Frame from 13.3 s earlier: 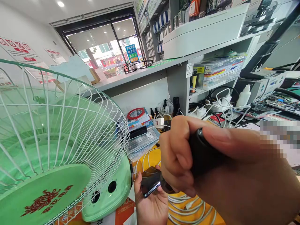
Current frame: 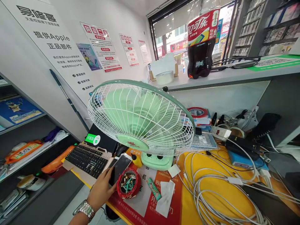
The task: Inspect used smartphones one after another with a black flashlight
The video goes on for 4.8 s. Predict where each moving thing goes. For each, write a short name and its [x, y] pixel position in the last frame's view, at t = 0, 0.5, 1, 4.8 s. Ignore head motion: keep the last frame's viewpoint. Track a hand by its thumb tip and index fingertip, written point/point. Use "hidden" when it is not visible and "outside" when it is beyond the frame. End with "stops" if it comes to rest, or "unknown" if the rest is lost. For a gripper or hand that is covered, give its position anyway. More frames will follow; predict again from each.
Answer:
black smartphone: [120, 169] [125, 164] [125, 164] hidden

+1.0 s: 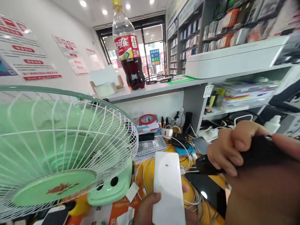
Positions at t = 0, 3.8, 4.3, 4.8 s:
black flashlight: [244, 156] [155, 182] stops
white Xiaomi smartphone: [168, 189] hidden hidden [159, 194]
right hand: [266, 135]/[238, 149] [149, 175]/[147, 188] [150, 171]/[148, 187] [164, 173]/[164, 184]

